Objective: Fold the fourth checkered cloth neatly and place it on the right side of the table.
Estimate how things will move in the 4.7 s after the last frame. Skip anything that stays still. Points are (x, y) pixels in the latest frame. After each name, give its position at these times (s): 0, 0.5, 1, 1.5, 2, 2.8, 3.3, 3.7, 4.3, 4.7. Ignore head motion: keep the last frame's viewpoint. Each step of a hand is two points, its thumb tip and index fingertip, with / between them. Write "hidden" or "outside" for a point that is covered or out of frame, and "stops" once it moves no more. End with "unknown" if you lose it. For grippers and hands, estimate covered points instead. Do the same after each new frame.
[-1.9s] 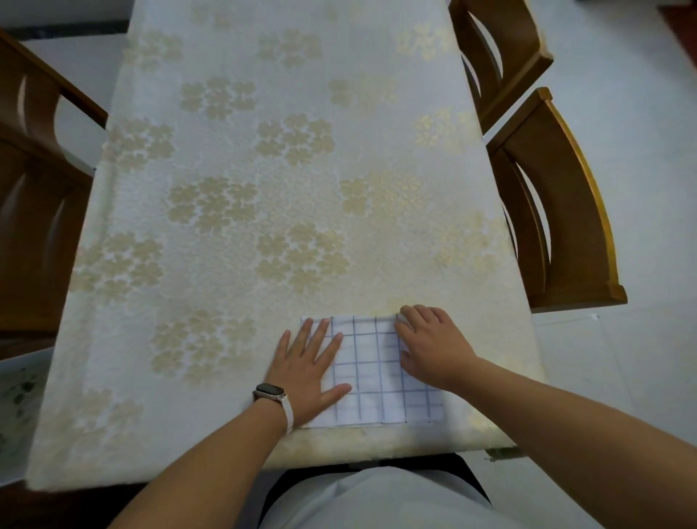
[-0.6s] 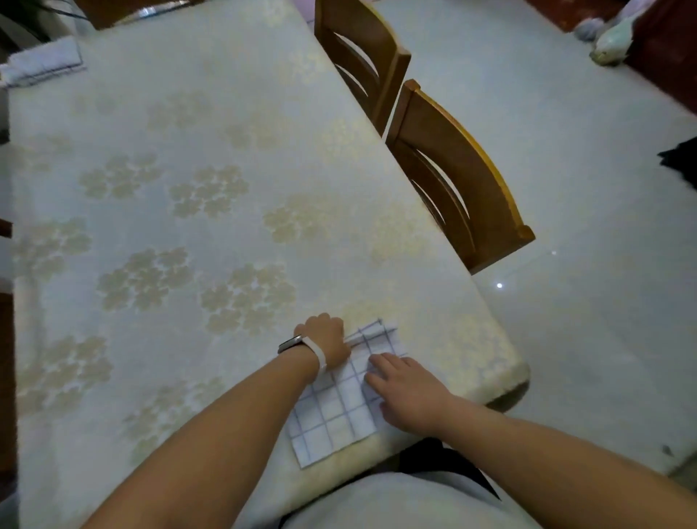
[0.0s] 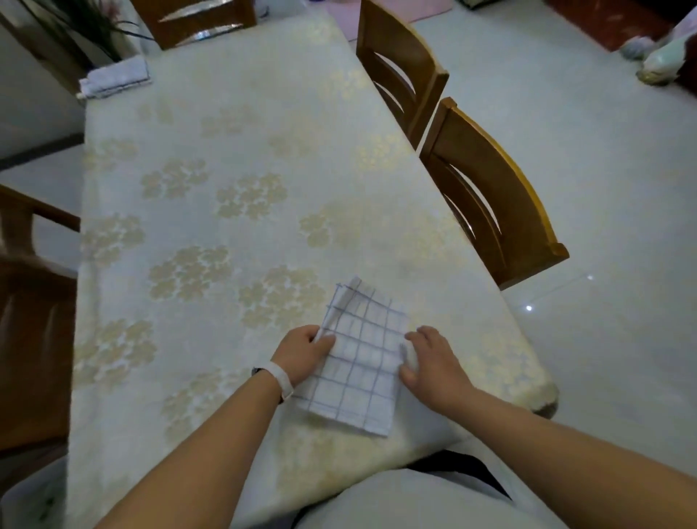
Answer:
white cloth with blue checks: (353, 358) (328, 351) (325, 360) (324, 360) (330, 366) (327, 384) (337, 390) (337, 369) (340, 383) (346, 393)
left hand: (334, 333)/(317, 348) (298, 339)/(294, 347) (284, 370)/(284, 358) (290, 322)/(276, 301) (293, 330)/(283, 327) (274, 365)/(281, 360) (296, 378)/(291, 368) (297, 378)/(299, 369) (295, 357)/(297, 337) (312, 409)/(329, 388)
right hand: (401, 366)/(407, 336) (372, 351)/(365, 332) (365, 350)/(363, 341) (336, 322)/(329, 286) (337, 311)/(332, 299) (354, 345)/(349, 341) (342, 333)/(345, 336) (335, 308)/(339, 313) (348, 328)/(343, 331) (375, 373)/(375, 374)

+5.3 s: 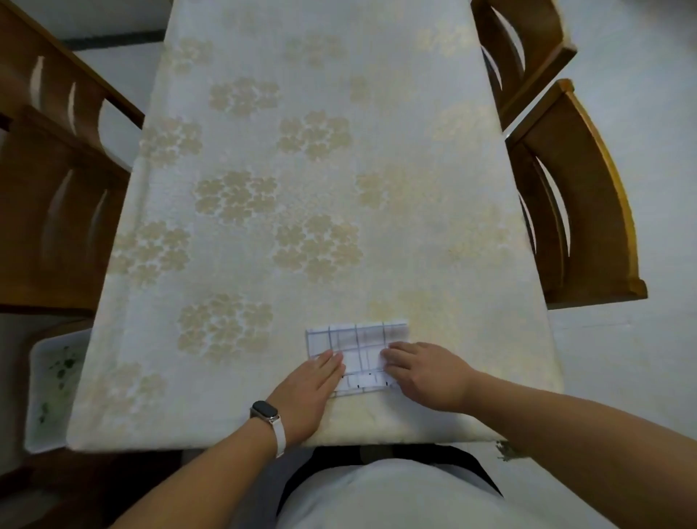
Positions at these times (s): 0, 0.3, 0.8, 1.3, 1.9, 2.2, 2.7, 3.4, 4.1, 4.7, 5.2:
white cloth with blue checks: (358, 358) (359, 357) (360, 356) (355, 358) (363, 370) (361, 362) (408, 371) outside outside outside outside
left hand: (318, 391)/(342, 366) (349, 379)/(348, 352) (348, 376)/(336, 336) (345, 351)/(335, 318) (326, 350)/(318, 359) (320, 350)/(322, 351) (365, 348)/(373, 339) outside outside outside outside
right hand: (402, 377)/(400, 372) (380, 376)/(377, 351) (374, 375)/(375, 330) (370, 356)/(367, 312) (392, 340)/(390, 342) (396, 338)/(395, 344) (451, 381)/(443, 369) outside outside outside outside

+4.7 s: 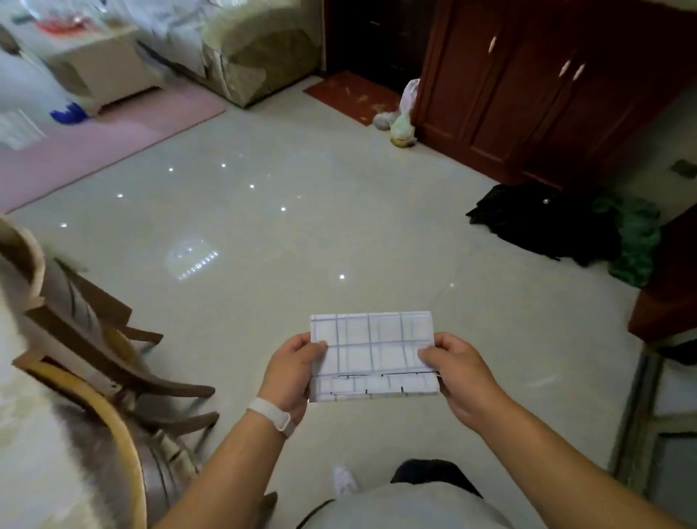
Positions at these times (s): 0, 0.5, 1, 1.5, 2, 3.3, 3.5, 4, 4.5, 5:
white cloth with blue checks: (374, 356) (315, 233) (272, 178) (183, 157) (116, 123) outside outside outside outside outside
left hand: (325, 346)/(329, 343) (276, 238)/(281, 237) (239, 181)/(240, 181) (152, 164)/(154, 164) (92, 135)/(91, 134) outside outside outside outside outside
right hand: (418, 356)/(414, 352) (348, 222)/(341, 216) (300, 168)/(296, 163) (213, 149)/(207, 144) (142, 110)/(136, 108) outside outside outside outside outside

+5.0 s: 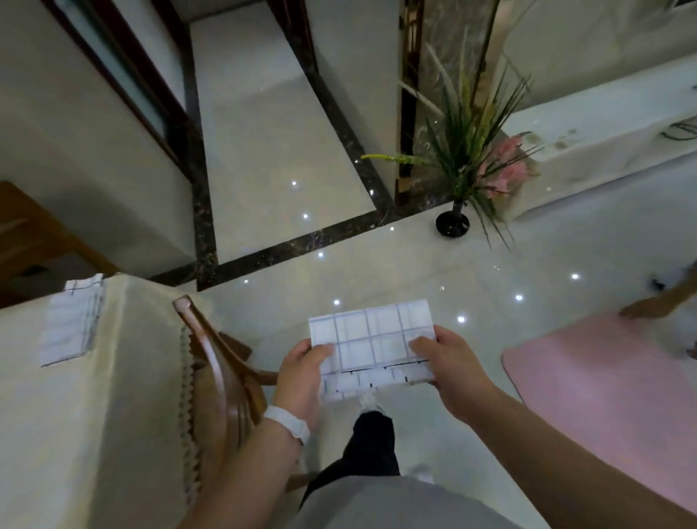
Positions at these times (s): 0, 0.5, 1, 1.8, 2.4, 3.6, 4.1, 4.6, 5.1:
white cloth with blue checks: (372, 350) (313, 251) (237, 222) (149, 250) (112, 311) (100, 335) (113, 337) stops
left hand: (336, 347)/(337, 341) (271, 238)/(276, 231) (180, 211)/(183, 212) (100, 242)/(102, 240) (54, 318)/(59, 318) (57, 338)/(33, 357) (85, 320)/(68, 346) (54, 319)/(29, 349) (64, 332)/(42, 364)
right hand: (413, 346)/(404, 340) (327, 222)/(323, 224) (248, 189)/(239, 188) (144, 195)/(141, 201) (90, 257)/(91, 257) (61, 294)/(49, 298) (86, 307)/(50, 323) (59, 300)/(41, 301) (83, 282)/(79, 280)

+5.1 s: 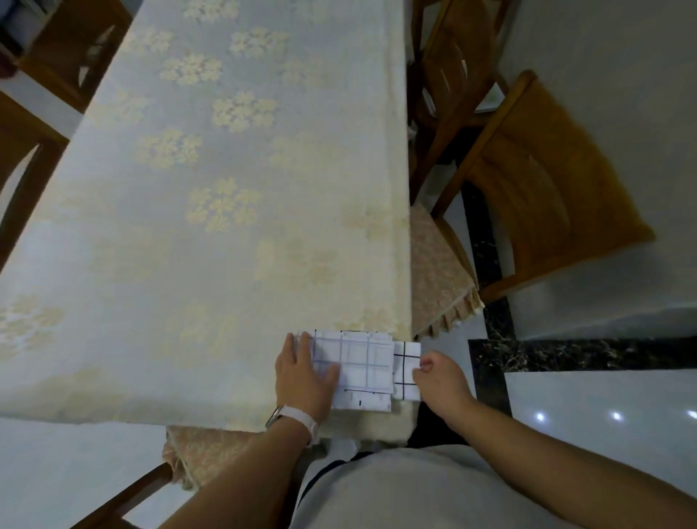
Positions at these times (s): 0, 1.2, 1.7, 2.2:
left hand: (334, 362)/(305, 334) (335, 424)/(343, 371) (327, 422)/(338, 381) (335, 405)/(329, 373)
right hand: (416, 371)/(416, 372) (346, 342)/(322, 316) (341, 340)/(315, 324) (334, 337)/(321, 316)

